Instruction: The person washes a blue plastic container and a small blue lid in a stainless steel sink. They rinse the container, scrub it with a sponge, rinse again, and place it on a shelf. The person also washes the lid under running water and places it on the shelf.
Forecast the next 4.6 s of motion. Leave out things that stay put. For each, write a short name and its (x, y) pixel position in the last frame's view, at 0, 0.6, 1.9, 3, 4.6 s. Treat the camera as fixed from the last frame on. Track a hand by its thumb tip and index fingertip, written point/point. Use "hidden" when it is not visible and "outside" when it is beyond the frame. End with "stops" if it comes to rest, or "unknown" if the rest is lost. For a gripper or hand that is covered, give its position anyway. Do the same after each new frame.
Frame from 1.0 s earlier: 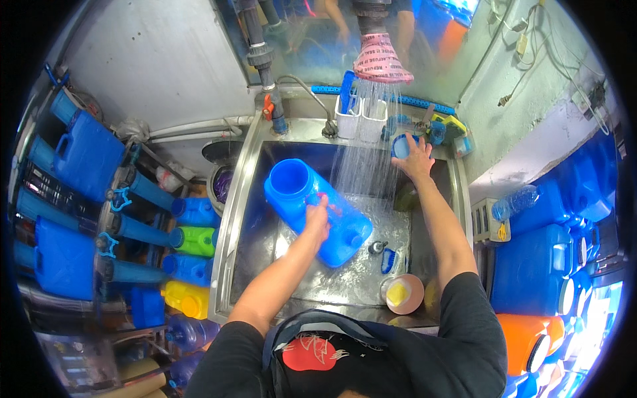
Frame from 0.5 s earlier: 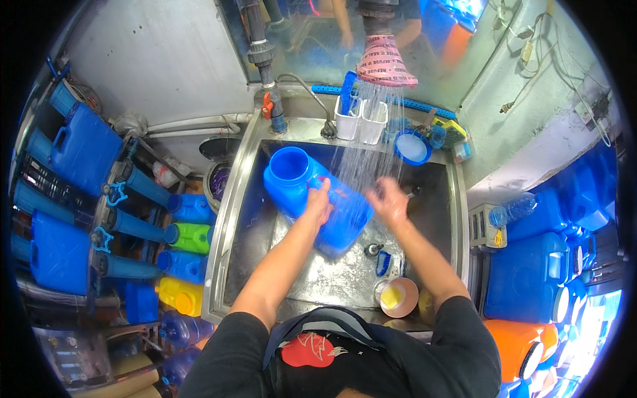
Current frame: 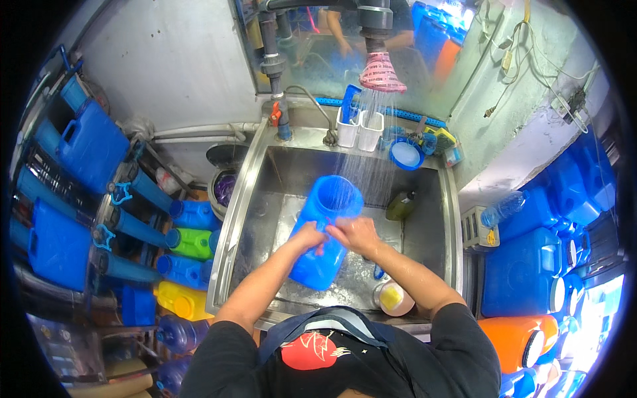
large blue plastic water container: (325, 233) (340, 228) (339, 223) (379, 218) (359, 208)
left hand: (327, 239)/(329, 236) (348, 224)/(336, 213) (270, 183)/(265, 174) (317, 151)/(320, 160) (373, 162)/(363, 146)
right hand: (327, 234)/(338, 230) (349, 207)/(364, 193) (397, 246)/(419, 232) (397, 285)/(400, 276) (402, 234)/(400, 230)

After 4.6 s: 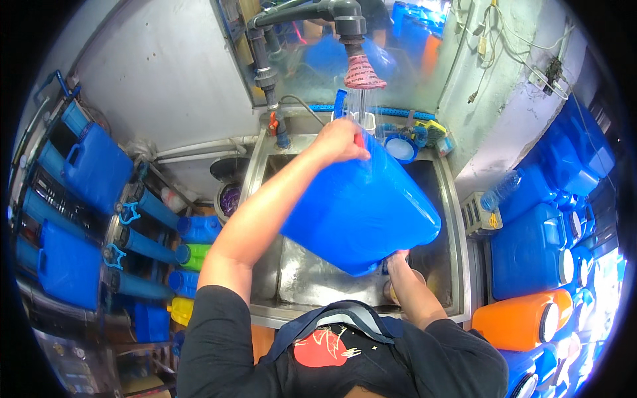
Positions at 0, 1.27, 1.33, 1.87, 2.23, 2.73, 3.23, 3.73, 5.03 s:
large blue plastic water container: (360, 204) (408, 204) (408, 203) (391, 190) (393, 194) (376, 197) (374, 200) (374, 198) (264, 160)
left hand: (366, 156)/(356, 144) (334, 137)/(342, 131) (340, 135)/(348, 129) (355, 118)/(359, 110) (379, 148)/(372, 129) (369, 145)/(375, 115) (369, 149)/(371, 120) (377, 152)/(376, 114) (189, 142)/(177, 105)
right hand: (405, 226)/(403, 223) (449, 252)/(452, 249) (451, 255)/(453, 251) (432, 233)/(432, 230) (432, 235)/(429, 232) (426, 235)/(421, 229) (423, 234)/(418, 228) (424, 230)/(416, 227) (333, 168)/(331, 166)

